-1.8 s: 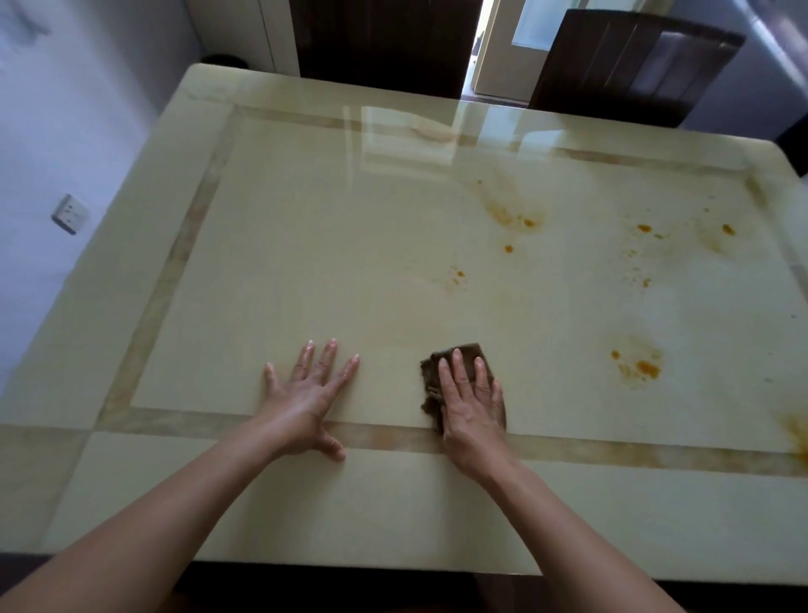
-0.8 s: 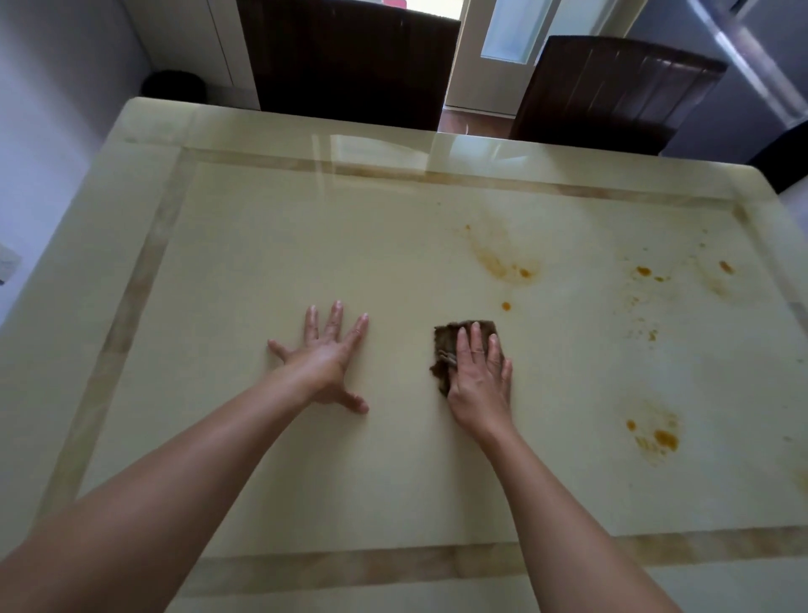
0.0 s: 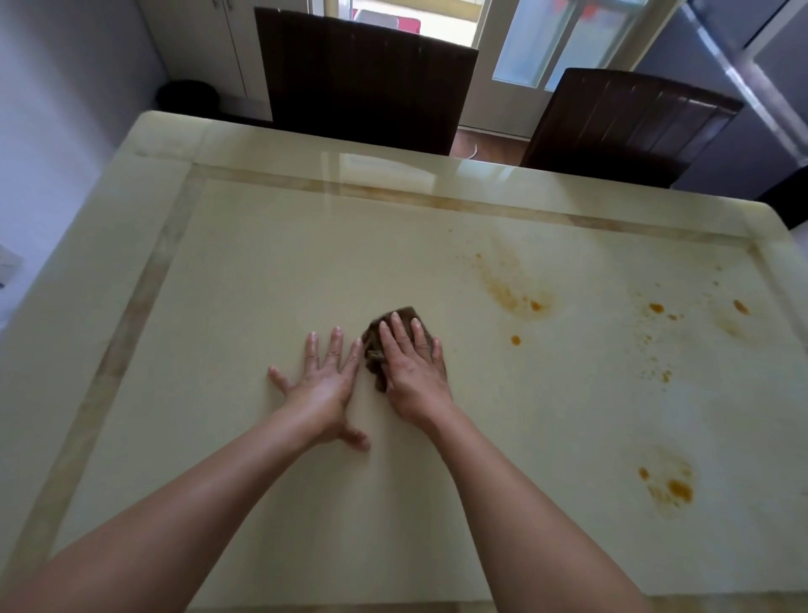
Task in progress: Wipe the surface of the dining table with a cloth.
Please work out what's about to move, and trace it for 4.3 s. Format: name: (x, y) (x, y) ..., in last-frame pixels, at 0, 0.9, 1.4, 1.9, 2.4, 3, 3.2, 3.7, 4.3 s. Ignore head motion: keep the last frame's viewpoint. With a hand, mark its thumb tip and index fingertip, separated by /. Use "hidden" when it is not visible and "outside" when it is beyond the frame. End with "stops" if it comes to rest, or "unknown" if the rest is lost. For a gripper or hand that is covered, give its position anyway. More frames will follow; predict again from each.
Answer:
brown cleaning cloth: (396, 346) (474, 334) (426, 251) (484, 259) (456, 241) (438, 173) (472, 170) (506, 199) (460, 251)
left hand: (369, 448)/(355, 339) (398, 356)/(384, 273) (398, 354)/(380, 271) (399, 354)/(379, 272) (431, 295)/(404, 225) (428, 294)/(405, 224) (427, 295)/(404, 225) (426, 294)/(405, 225) (442, 297)/(425, 225)
right hand: (388, 364)/(385, 317) (461, 346)/(463, 306) (422, 261)/(420, 228) (463, 263)/(478, 238) (443, 247)/(443, 219) (428, 176)/(432, 156) (460, 173)/(467, 154) (488, 201)/(500, 183) (447, 258)/(452, 229)

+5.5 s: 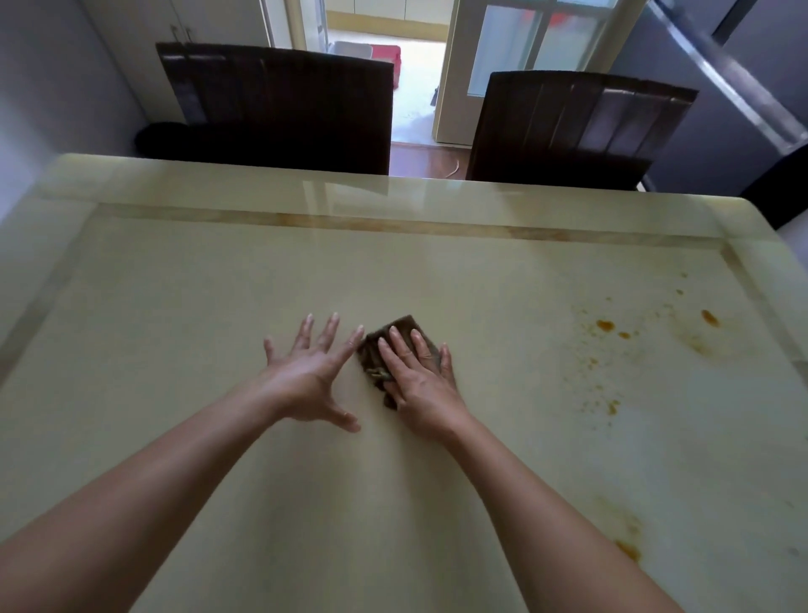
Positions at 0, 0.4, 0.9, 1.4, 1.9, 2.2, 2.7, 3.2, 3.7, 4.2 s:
brown cleaning cloth: (400, 359) (475, 358) (427, 400) (389, 473) (481, 457) (465, 473) (365, 578) (454, 584) outside outside
left hand: (358, 427)/(359, 323) (355, 447)/(354, 342) (355, 447)/(355, 344) (332, 569)/(338, 427) (328, 567)/(337, 428) (330, 566)/(339, 427) outside/(322, 510) outside/(323, 521) outside/(323, 528) outside
right hand: (387, 376)/(381, 333) (459, 368)/(469, 329) (407, 414)/(422, 364) (368, 498)/(374, 438) (459, 467)/(475, 419) (440, 486)/(462, 432) outside/(351, 535) outside/(447, 543) outside outside

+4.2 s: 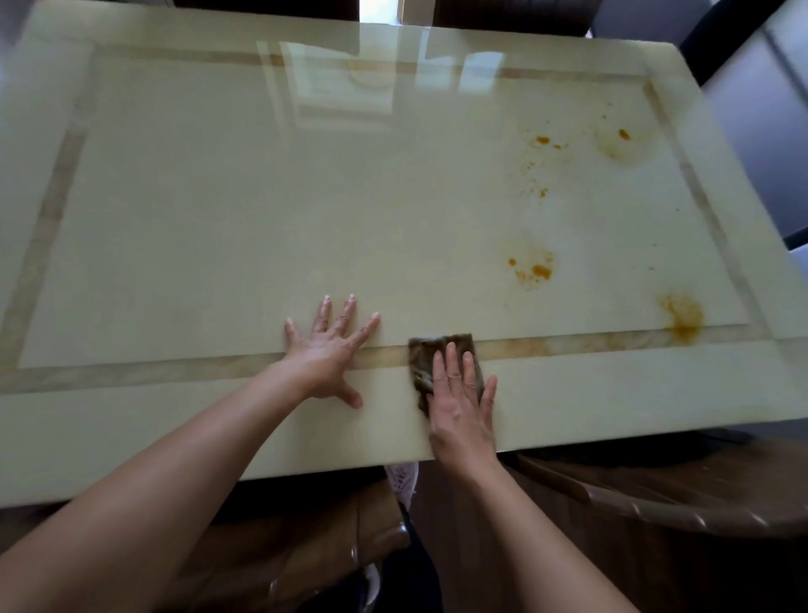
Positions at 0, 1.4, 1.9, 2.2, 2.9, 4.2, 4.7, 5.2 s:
brown cleaning cloth: (444, 372) (556, 394) (608, 385) (531, 367) (589, 321) (573, 269) (477, 251) (555, 214)
left hand: (360, 405)/(374, 312) (469, 395)/(471, 303) (476, 392)/(471, 299) (472, 394)/(468, 299) (472, 392)/(470, 298) (469, 309)/(455, 229) (468, 308)/(446, 224) (468, 310)/(443, 226)
right hand: (438, 396)/(441, 345) (566, 410)/(540, 383) (609, 398)/(589, 367) (535, 399)/(514, 357) (576, 346)/(576, 294) (552, 278)/(558, 243) (460, 267)/(454, 230) (538, 222)/(540, 190)

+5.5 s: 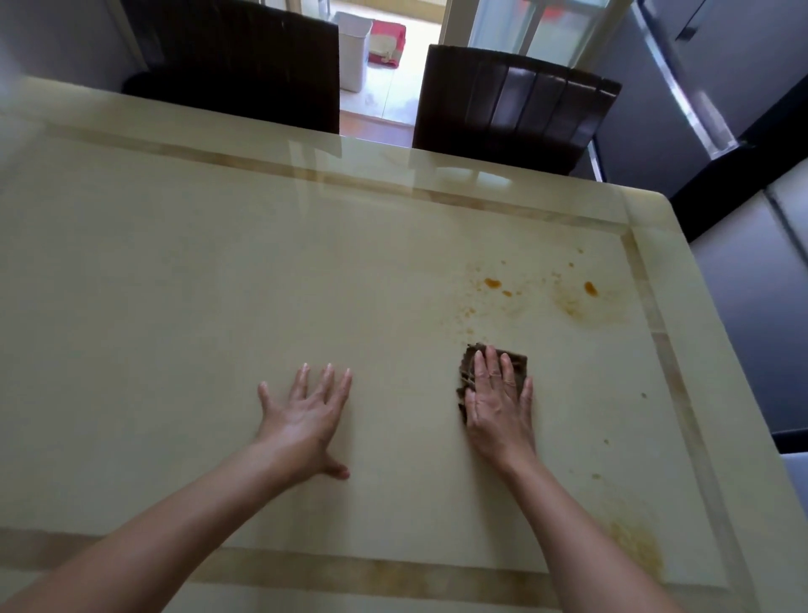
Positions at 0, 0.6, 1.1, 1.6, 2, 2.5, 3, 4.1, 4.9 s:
brown cleaning cloth: (492, 382) (408, 344) (489, 321) (489, 320) (443, 303) (444, 254) (491, 269) (460, 199) (491, 201)
left hand: (348, 470)/(344, 363) (375, 395)/(369, 303) (372, 394)/(367, 302) (392, 337)/(378, 254) (391, 337)/(375, 258) (389, 337)/(374, 258) (395, 321)/(378, 244) (414, 291)/(397, 223) (445, 258)/(428, 197)
right hand: (470, 388)/(480, 348) (387, 358)/(388, 317) (471, 326)/(476, 293) (470, 327)/(476, 292) (422, 311)/(427, 275) (430, 257)/(431, 227) (473, 270)/(480, 242) (445, 200)/(450, 179) (475, 201)/(481, 180)

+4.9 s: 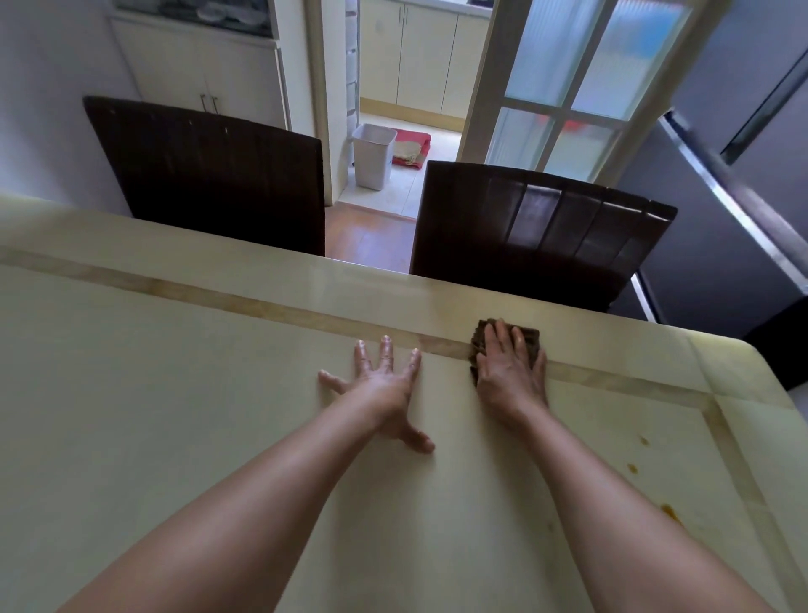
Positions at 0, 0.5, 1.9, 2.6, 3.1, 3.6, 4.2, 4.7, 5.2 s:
brown cleaning cloth: (505, 351) (437, 303) (496, 401) (575, 456) (514, 532) (631, 560) outside outside outside
left hand: (433, 449)/(416, 347) (431, 447)/(418, 348) (447, 557)/(441, 421) (446, 557)/(440, 423) outside/(439, 510) outside/(437, 509) outside outside outside
right hand: (482, 352)/(491, 321) (420, 303)/(424, 276) (473, 405)/(480, 364) (539, 439)/(574, 409) (481, 545)/(488, 478) (589, 557)/(617, 506) outside outside outside

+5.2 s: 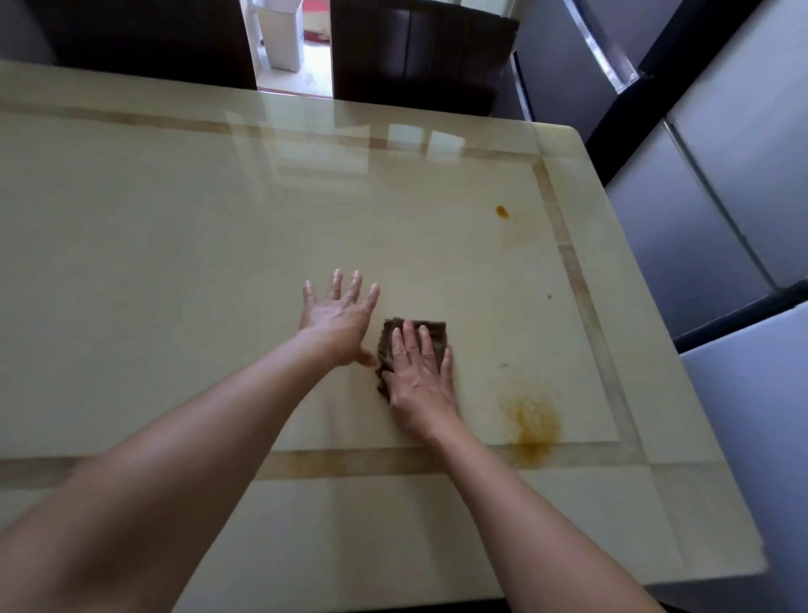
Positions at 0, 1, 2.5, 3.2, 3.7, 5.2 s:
brown cleaning cloth: (413, 355) (452, 427) (540, 526) (653, 502) (541, 454) (600, 335)
left hand: (380, 363)/(375, 279) (364, 470)/(367, 365) (476, 524)/(480, 401) (497, 520)/(488, 405) (494, 518)/(487, 405) (475, 368)/(464, 285)
right hand: (386, 368)/(398, 324) (416, 440)/(438, 392) (552, 581)/(511, 518) (642, 537)/(633, 484) (526, 483)/(510, 432) (574, 342)/(585, 308)

